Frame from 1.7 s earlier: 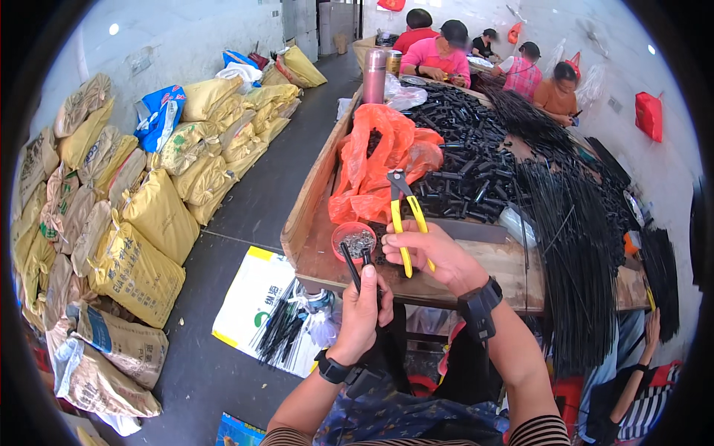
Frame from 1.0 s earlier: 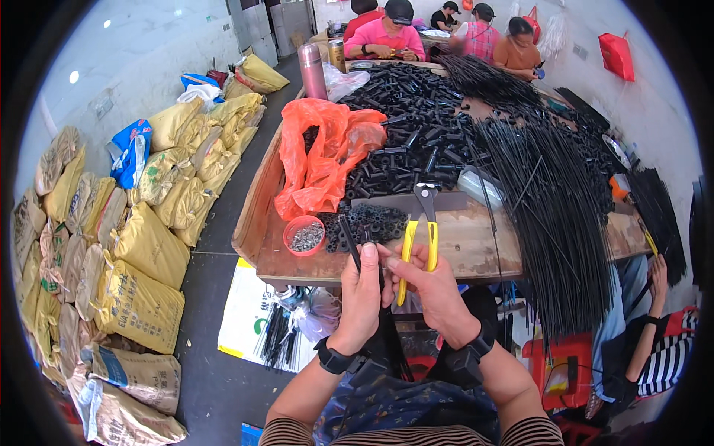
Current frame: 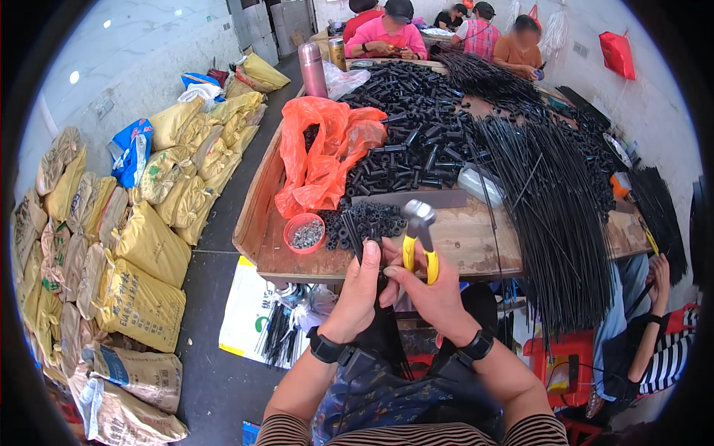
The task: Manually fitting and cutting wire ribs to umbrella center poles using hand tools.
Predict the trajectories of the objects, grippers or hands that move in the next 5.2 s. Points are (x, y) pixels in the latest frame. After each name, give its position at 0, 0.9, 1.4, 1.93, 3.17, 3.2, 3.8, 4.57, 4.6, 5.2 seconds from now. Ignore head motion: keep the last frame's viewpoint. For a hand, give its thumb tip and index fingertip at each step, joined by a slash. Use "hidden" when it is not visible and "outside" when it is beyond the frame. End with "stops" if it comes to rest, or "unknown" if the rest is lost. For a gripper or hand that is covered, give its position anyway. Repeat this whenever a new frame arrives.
yellow-handled cutting pliers: (418, 236) (420, 293) (426, 289) (428, 289) (470, 246) stops
bundle of black umbrella ribs: (382, 312) (380, 314) (381, 313) (381, 316) (238, 353) (254, 360) (532, 300) (425, 289) (423, 288) (438, 287)
left hand: (365, 240)/(393, 258) (365, 240)/(395, 267) (371, 240)/(399, 267) (366, 242)/(396, 268) (196, 332)/(227, 343) (185, 330)/(214, 342) (397, 307)/(451, 336) (427, 199)/(434, 200) (425, 199)/(434, 200) (443, 203)/(444, 202)
right hand: (395, 268)/(398, 246) (429, 304)/(423, 315) (438, 300)/(432, 299) (440, 298)/(440, 303) (400, 410)/(391, 380) (400, 407)/(392, 375) (575, 251)/(545, 283) (396, 297)/(419, 310) (396, 299)/(420, 311) (443, 227)/(442, 230)

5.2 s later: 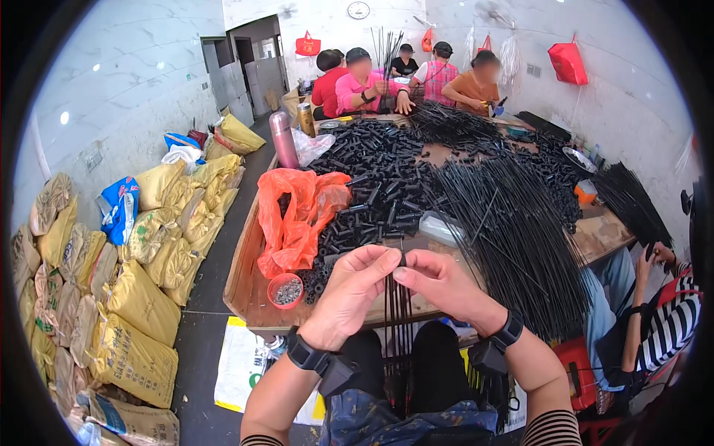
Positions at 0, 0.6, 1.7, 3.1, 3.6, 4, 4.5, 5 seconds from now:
bundle of black umbrella ribs: (398, 323) (394, 319) (402, 319) (396, 323) (382, 327) (381, 326) (376, 330) (373, 329)
small black plastic ring: hidden hidden hidden (322, 295) (364, 263) (364, 257) (359, 264) (357, 263)
left hand: (392, 253)/(395, 252) (389, 265)/(381, 242) (401, 258)/(395, 244) (324, 296)/(318, 286) (353, 264)/(358, 243) (359, 263)/(360, 245) (352, 271)/(353, 252) (351, 265)/(354, 253)
right hand: (396, 273)/(397, 276) (403, 263)/(387, 264) (410, 249)/(408, 252) (406, 242)/(400, 250) (372, 278)/(368, 271) (367, 286)/(364, 284) (360, 288)/(349, 280) (357, 285)/(351, 284)

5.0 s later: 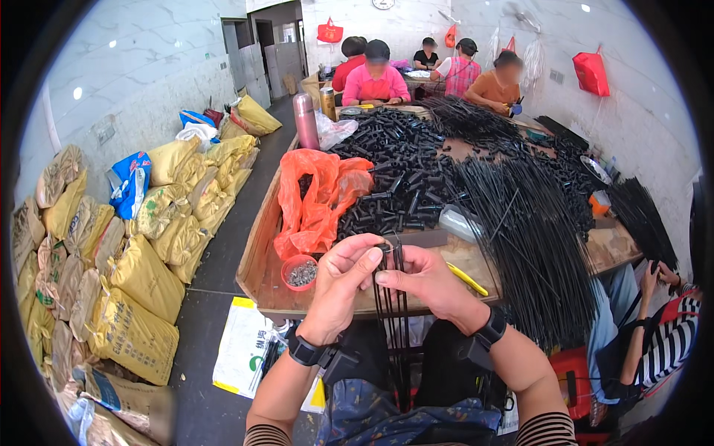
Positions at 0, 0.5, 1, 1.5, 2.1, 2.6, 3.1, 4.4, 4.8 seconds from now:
bundle of black umbrella ribs: (394, 318) (406, 320) (433, 319) (386, 277) (413, 320) (411, 324) (405, 321) (397, 319) (398, 326)
small black plastic ring: (384, 249) (398, 248) (410, 243) (409, 242) (406, 240) (401, 241) (396, 239) (386, 241) (388, 244)
left hand: (377, 251)/(381, 238) (388, 253)/(398, 238) (400, 244)/(412, 217) (405, 247)/(405, 228) (412, 254)/(412, 232) (408, 252)/(410, 232) (406, 247)/(406, 232) (396, 246)/(397, 227) (397, 253)/(395, 234)
right hand: (382, 272)/(375, 271) (406, 277)/(398, 278) (433, 278)/(426, 280) (408, 266)/(404, 273) (412, 270)/(413, 274) (405, 272)/(410, 280) (400, 272)/(413, 283) (396, 282)/(413, 285) (415, 256)/(441, 224)

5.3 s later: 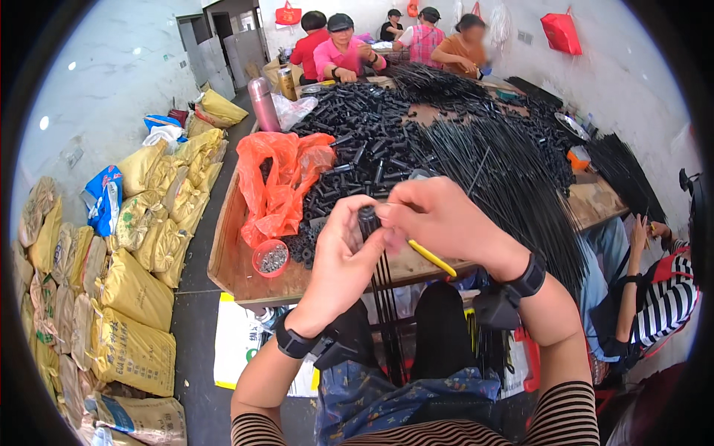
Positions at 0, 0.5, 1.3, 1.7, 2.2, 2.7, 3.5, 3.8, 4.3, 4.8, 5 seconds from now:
yellow-handled cutting pliers: (422, 252) (421, 234) (421, 226) (419, 221) (409, 256) (408, 250) (403, 254) (402, 234) (403, 232) (407, 248) (407, 245)
bundle of black umbrella ribs: (385, 301) (373, 296) (370, 292) (369, 291) (370, 302) (365, 301) stops
left hand: (388, 228)/(378, 201) (348, 210)/(372, 206) (357, 213)/(375, 202) (356, 213)/(373, 202) (356, 221)/(374, 217) (344, 225)/(366, 219) (343, 218)/(369, 218) (338, 216)/(363, 215) (343, 216)/(366, 216) (347, 216)/(375, 225) (348, 215)/(373, 223)
right hand: (383, 217)/(395, 224) (423, 248)/(424, 228) (421, 237)/(405, 199) (434, 222)/(407, 189) (409, 297)/(405, 282) (425, 270)/(418, 234) (424, 291)/(405, 269) (436, 255)/(431, 210) (437, 256)/(434, 213) (430, 251)/(410, 263) (427, 252)/(407, 251)

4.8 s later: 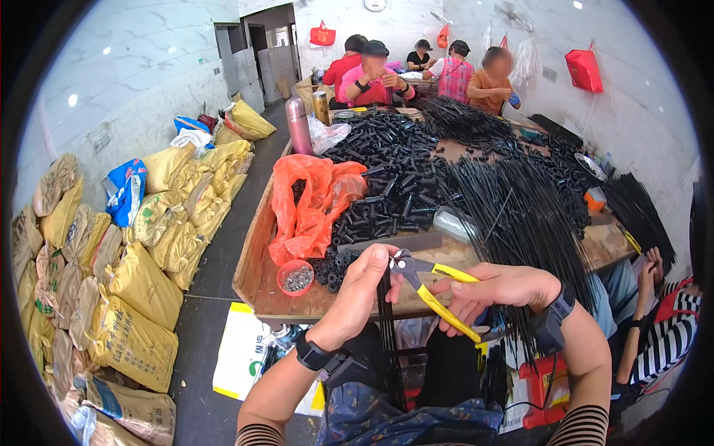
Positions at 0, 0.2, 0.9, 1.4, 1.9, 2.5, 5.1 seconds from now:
yellow-handled cutting pliers: (431, 281) (431, 278) (427, 284) (393, 263) (309, 264) (294, 268) (388, 226)
bundle of black umbrella ribs: (387, 326) (387, 326) (385, 328) (324, 318) (299, 345) hidden (367, 324)
left hand: (380, 246)/(403, 257) (381, 246)/(401, 255) (375, 248)/(397, 256) (288, 268)/(317, 267) (250, 295)/(276, 292) unknown
right hand: (452, 285)/(431, 294) (450, 285)/(429, 284) (434, 301)/(429, 308) (393, 289)/(399, 276) (320, 274)/(323, 262) (313, 275)/(314, 265) (365, 256)/(363, 245)

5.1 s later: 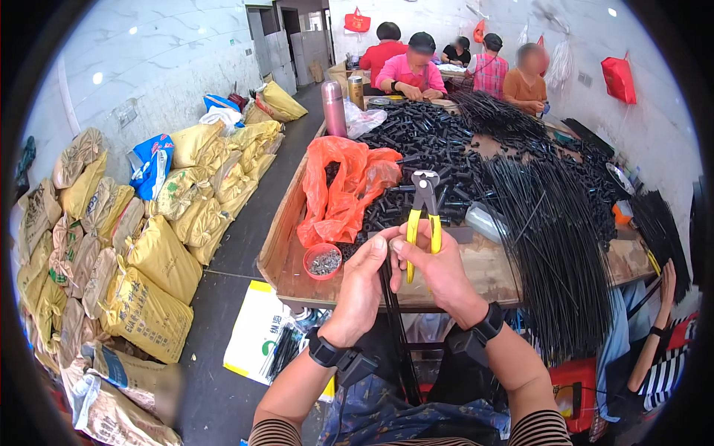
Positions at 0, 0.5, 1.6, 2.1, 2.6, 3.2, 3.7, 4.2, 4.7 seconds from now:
yellow-handled cutting pliers: (424, 216) (422, 221) (455, 261) (446, 266) (446, 258) (444, 264) (444, 262) (469, 268) (484, 264)
bundle of black umbrella ribs: (394, 314) (396, 317) (403, 313) (402, 316) (399, 315) (399, 316) (401, 316) (402, 330) (201, 323)
left hand: (377, 235)/(401, 230) (380, 235)/(405, 231) (389, 227)/(417, 239) (394, 230)/(415, 244) (395, 230)/(413, 244) (385, 229)/(410, 245) (389, 225)/(423, 239) (398, 293)/(425, 296) (220, 328)/(232, 325)
right hand: (398, 245)/(397, 233) (402, 245)/(403, 232) (454, 260)/(449, 281) (446, 269)/(449, 288) (442, 271)/(452, 280) (443, 273)/(442, 272) (444, 265)/(452, 251) (467, 278)/(481, 262) (485, 273)/(494, 257)

